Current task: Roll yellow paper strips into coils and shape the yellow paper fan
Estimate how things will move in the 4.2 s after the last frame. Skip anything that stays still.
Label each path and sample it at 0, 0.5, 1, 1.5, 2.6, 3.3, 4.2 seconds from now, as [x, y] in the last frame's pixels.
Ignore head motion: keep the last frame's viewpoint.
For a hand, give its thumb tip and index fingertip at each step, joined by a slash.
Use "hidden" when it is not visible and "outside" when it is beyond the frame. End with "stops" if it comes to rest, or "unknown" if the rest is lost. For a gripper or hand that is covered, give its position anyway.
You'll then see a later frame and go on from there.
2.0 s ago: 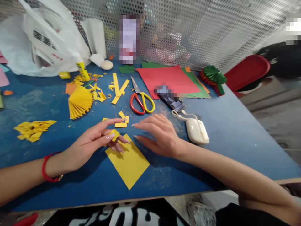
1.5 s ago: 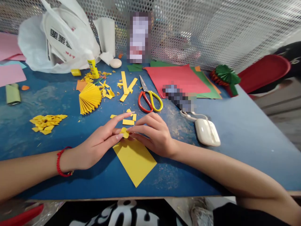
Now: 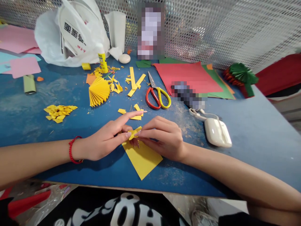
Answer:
left hand: [133, 132]/[143, 112] [130, 136]/[146, 119] [133, 136]/[146, 117] [136, 135]/[131, 134] [132, 134]/[134, 131] stops
right hand: [140, 137]/[137, 137] [139, 137]/[136, 137] [141, 135]/[143, 138] [147, 131]/[151, 132] [147, 127]/[140, 131] [141, 130]/[141, 130] [140, 131]/[142, 131]

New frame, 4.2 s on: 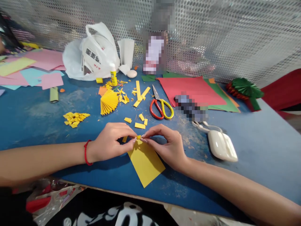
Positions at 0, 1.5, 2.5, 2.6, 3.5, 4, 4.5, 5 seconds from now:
small folded yellow paper piece: [139, 137] [137, 140] [137, 139] [136, 140] [137, 137] [109, 126] [69, 111] hidden
left hand: [136, 139]/[138, 141] [136, 142]/[134, 144] [135, 140]/[135, 144] [137, 145]/[134, 145] [136, 137]/[133, 143] [136, 142]/[129, 149] [123, 191]/[119, 175] [128, 204]/[119, 199]
right hand: [144, 138]/[145, 138] [136, 141]/[144, 135] [136, 140]/[140, 141] [136, 141]/[139, 141] [133, 140]/[138, 142] [131, 145]/[137, 146] [57, 115]/[81, 115] [58, 98]/[72, 103]

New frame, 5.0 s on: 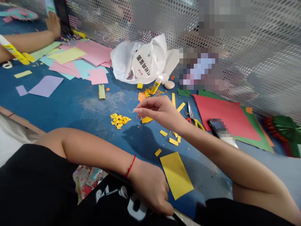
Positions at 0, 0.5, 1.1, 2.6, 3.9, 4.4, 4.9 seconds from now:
short yellow paper strip: [174, 142] [174, 142] [175, 138] [173, 126] [171, 128] stops
left hand: [162, 210]/[154, 202] [162, 211]/[152, 197] [169, 194]/[174, 187] [175, 127]/[168, 132] [169, 134]/[166, 136] [168, 133]/[164, 137] [171, 129]/[165, 136]
right hand: [134, 111]/[135, 113] [177, 138]/[174, 131] [180, 141]/[178, 134] [173, 122]/[175, 120] [174, 127]/[173, 125] [172, 129]/[174, 128] [171, 132]/[171, 127]

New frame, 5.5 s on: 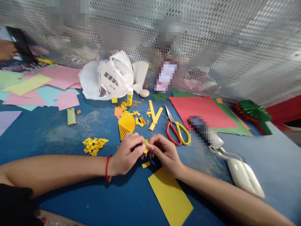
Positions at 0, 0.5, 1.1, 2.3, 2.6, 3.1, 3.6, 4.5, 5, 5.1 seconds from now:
short yellow paper strip: [146, 145] [145, 143] [146, 141] [147, 142] [147, 141] [148, 139] [149, 139] [148, 140] stops
left hand: [146, 143]/[142, 154] [143, 143]/[141, 153] [145, 144]/[143, 153] [145, 143]/[144, 151] [152, 146]/[146, 147] [151, 142]/[147, 142] [148, 142]/[148, 143] [147, 138]/[146, 143] stops
right hand: [148, 144]/[150, 147] [150, 149]/[147, 146] [151, 143]/[151, 143] [151, 143]/[157, 141] [154, 141]/[158, 140] [156, 141]/[154, 141] [157, 139]/[152, 142] [155, 140]/[151, 141] [153, 140]/[150, 141] [153, 139]/[149, 140]

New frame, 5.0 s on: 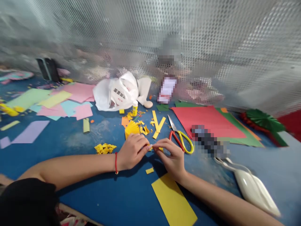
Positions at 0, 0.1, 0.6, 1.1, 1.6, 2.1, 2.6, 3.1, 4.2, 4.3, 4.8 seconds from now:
short yellow paper strip: [151, 148] [150, 147] [161, 153] [173, 160] [186, 168] [187, 168] [186, 168] stops
left hand: [151, 145]/[148, 149] [151, 145]/[148, 149] [166, 155]/[161, 154] [193, 174]/[189, 176] [188, 171]/[182, 175] [188, 171]/[181, 173] [196, 180]/[182, 171] [195, 175]/[182, 170] [186, 170]/[179, 170] [186, 171]/[179, 170] [194, 174]/[181, 171]
right hand: [155, 146]/[152, 147] [155, 146]/[152, 147] [166, 159]/[166, 157] [197, 181]/[196, 179] [194, 172]/[192, 170] [192, 171]/[191, 170] [193, 170]/[194, 167] [195, 168]/[191, 169] [191, 170]/[190, 170] [191, 170]/[189, 171] [189, 168]/[187, 168]

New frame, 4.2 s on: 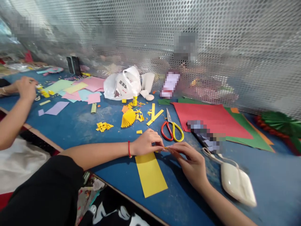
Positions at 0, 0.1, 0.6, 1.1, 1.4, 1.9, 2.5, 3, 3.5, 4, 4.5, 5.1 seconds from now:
left hand: [167, 151]/[162, 151] [167, 151]/[162, 151] [169, 151]/[162, 151] [171, 151]/[161, 151] [171, 151]/[161, 151] [170, 152]/[162, 151] [170, 153]/[162, 152] [171, 151]/[162, 152] [173, 152]/[162, 155] [167, 151]/[161, 156] stops

